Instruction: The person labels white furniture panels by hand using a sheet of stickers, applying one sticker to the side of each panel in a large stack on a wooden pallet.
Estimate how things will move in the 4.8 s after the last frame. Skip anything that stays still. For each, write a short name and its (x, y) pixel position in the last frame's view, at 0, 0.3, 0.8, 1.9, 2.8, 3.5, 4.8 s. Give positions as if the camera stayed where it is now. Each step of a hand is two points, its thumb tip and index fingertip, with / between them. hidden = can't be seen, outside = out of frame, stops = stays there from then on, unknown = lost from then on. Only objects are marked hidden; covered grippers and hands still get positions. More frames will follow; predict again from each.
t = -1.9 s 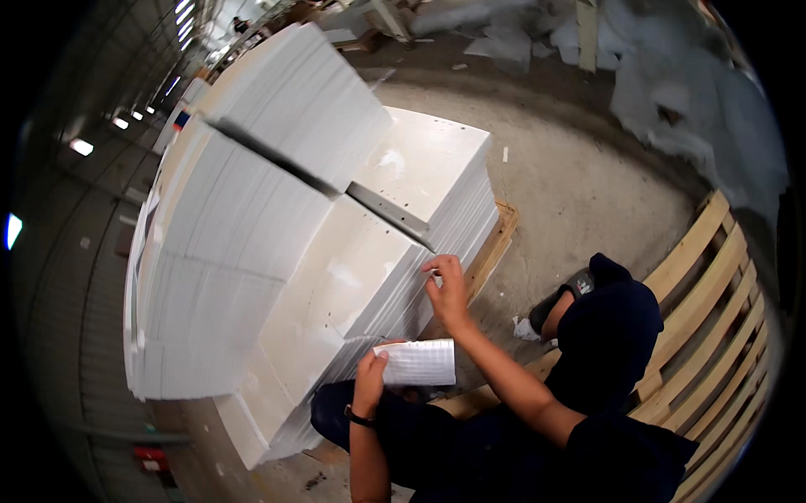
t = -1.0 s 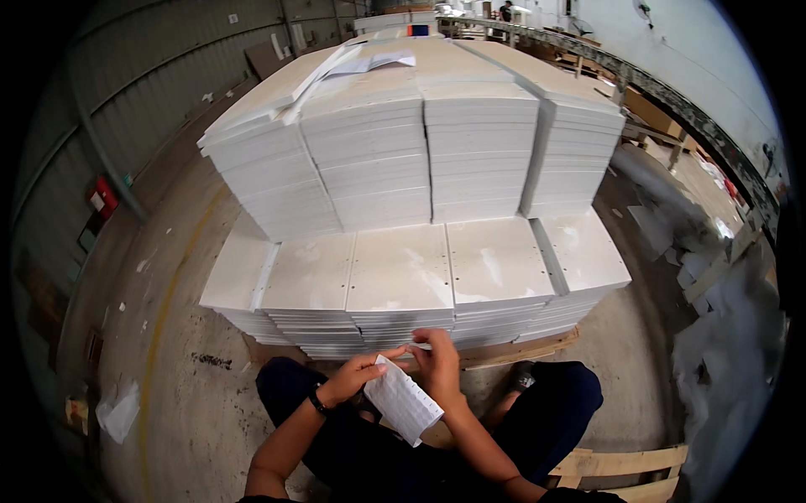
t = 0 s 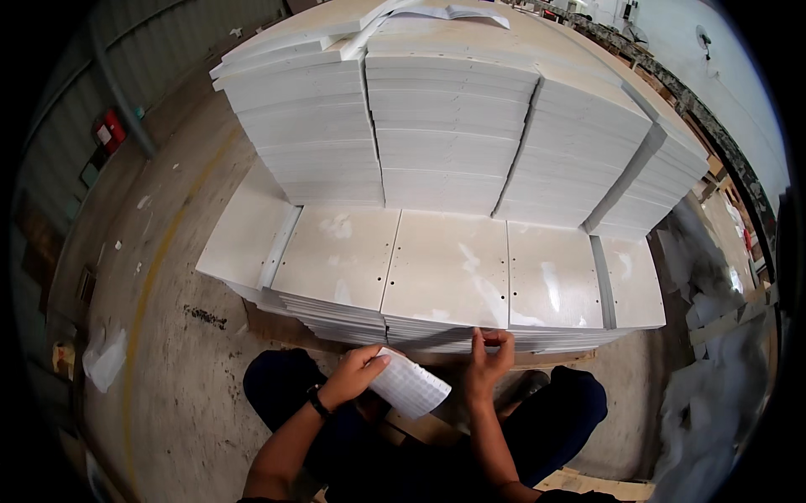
white sticker sheet: (409, 384) (407, 378) (390, 394) (393, 395) (404, 380) (407, 378) (415, 378)
left hand: (386, 357)/(394, 355) (390, 353)/(386, 356) (393, 371)/(403, 367) (399, 375)/(402, 371) (398, 361)/(400, 357) (400, 362)/(404, 356) (407, 367)/(413, 361)
right hand: (478, 331)/(489, 337) (452, 351)/(462, 348) (412, 381)/(415, 378) (417, 378)/(418, 368) (476, 332)/(481, 337) (482, 334)/(495, 336) (471, 334)/(478, 337)

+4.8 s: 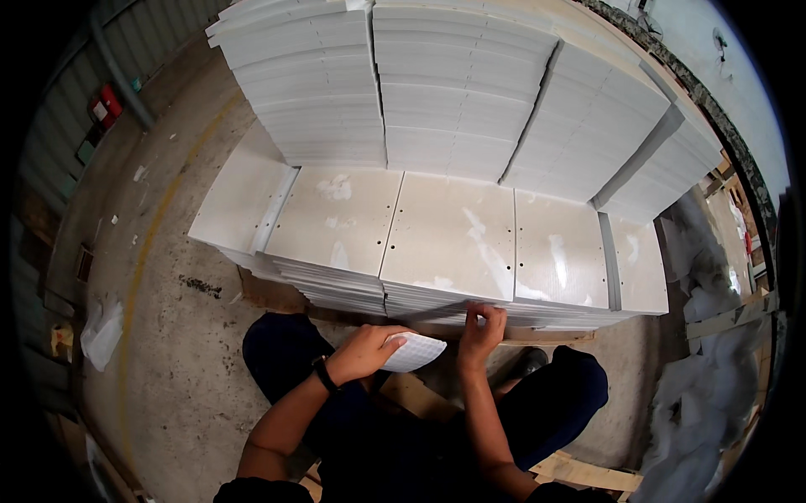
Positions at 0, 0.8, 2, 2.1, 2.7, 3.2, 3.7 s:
left hand: (404, 339)/(410, 332) (402, 339)/(408, 332) (401, 329)/(407, 322) (400, 327)/(405, 321) (397, 327)/(397, 320) stops
right hand: (471, 306)/(478, 309) (470, 311)/(475, 312) (438, 339)/(441, 333) (440, 338)/(443, 334) (466, 316)/(468, 317) (476, 311)/(480, 318) (465, 312)/(472, 317)

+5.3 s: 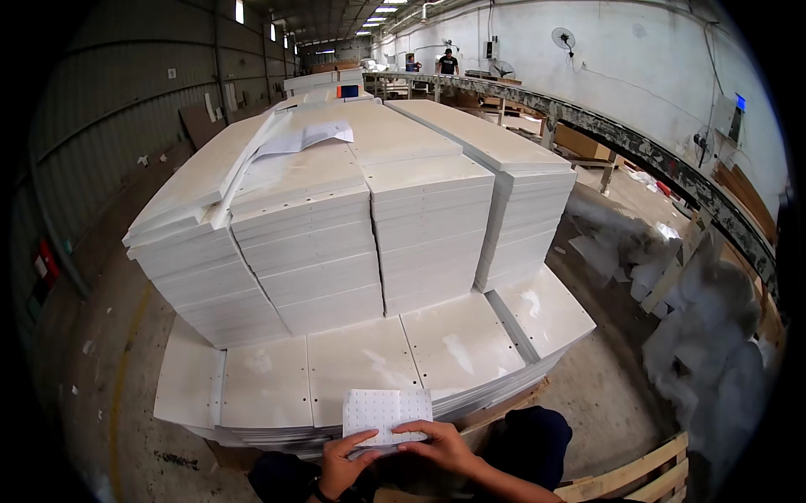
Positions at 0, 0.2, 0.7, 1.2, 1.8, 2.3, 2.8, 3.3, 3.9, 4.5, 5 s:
white sticker sheet: (387, 416) (392, 419) (403, 430) (396, 457) (393, 456) (401, 458) (401, 466) (408, 469) (411, 474) (406, 481) (383, 471)
left hand: (380, 451)/(373, 431) (384, 446)/(377, 428) (390, 445)/(386, 439) (383, 448)/(392, 442) (364, 440)/(379, 440) (375, 445)/(386, 437) (381, 444)/(391, 442) (399, 448)/(398, 450) (404, 450)/(404, 450) (393, 451)/(395, 455) (380, 446)/(379, 450)
right hand: (401, 449)/(395, 429) (408, 443)/(403, 429) (431, 441)/(427, 432) (419, 450)/(417, 434) (412, 440)/(413, 424) (421, 441)/(420, 431) (408, 454)/(405, 437) (409, 447)/(406, 434) (413, 448)/(412, 440) (407, 446)/(403, 439) (405, 446)/(403, 439)

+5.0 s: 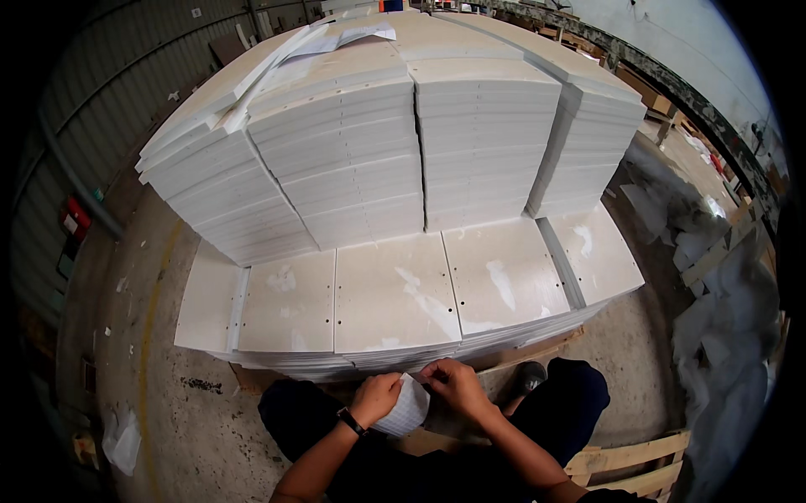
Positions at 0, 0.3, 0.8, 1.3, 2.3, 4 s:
left hand: (403, 377)/(400, 382) (395, 386)/(391, 389) stops
right hand: (428, 381)/(428, 373) (433, 378)/(436, 377) (430, 360)/(435, 359) (433, 363)/(440, 361) (432, 363)/(439, 360) (433, 370)/(438, 363)

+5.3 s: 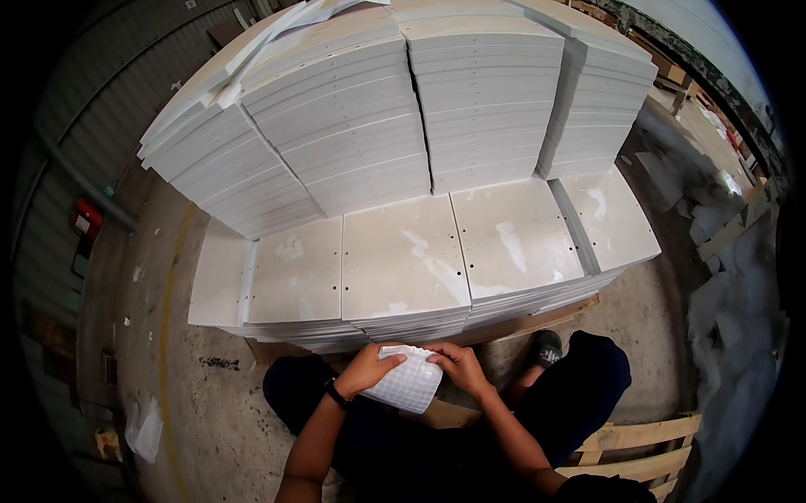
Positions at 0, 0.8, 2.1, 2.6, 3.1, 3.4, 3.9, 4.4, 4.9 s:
right hand: (428, 358)/(424, 348) (423, 358)/(425, 348) (444, 332)/(453, 337) (439, 337)/(444, 335) (440, 335)/(448, 337) (439, 336)/(446, 335) stops

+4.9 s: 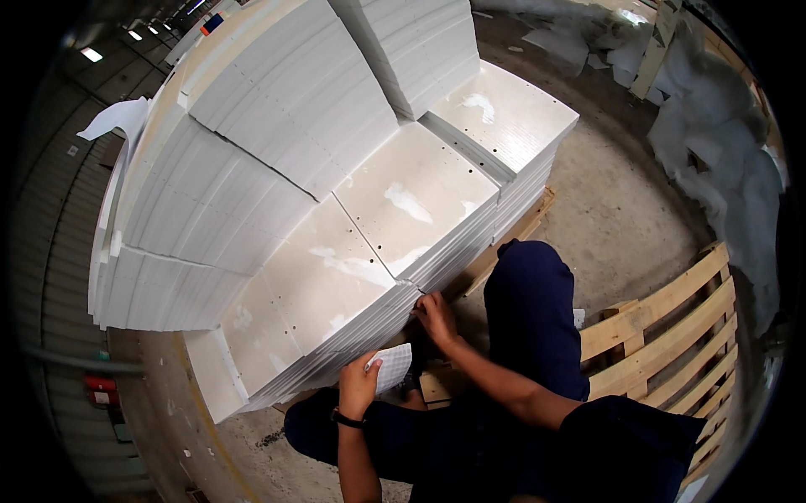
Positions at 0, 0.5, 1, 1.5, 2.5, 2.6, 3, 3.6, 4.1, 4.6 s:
white sticker sheet: (390, 367) (384, 366) (387, 362) (390, 359) (389, 360) (387, 361) (377, 355) (377, 364) (381, 364) (385, 364)
left hand: (379, 360)/(376, 352) (368, 356)/(362, 349) (368, 350)/(368, 343) (377, 352)/(372, 343) (375, 350)/(369, 343) (373, 351)/(369, 344) (364, 349)/(359, 344) (362, 357)/(357, 352) unknown
right hand: (416, 311)/(419, 304) (397, 355)/(393, 343) (401, 346)/(399, 338) (405, 345)/(402, 335) (403, 342)/(404, 336) (402, 344)/(403, 338) (407, 354)/(406, 349) (420, 315)/(423, 311) (420, 309)/(431, 309) (416, 317)/(421, 311)

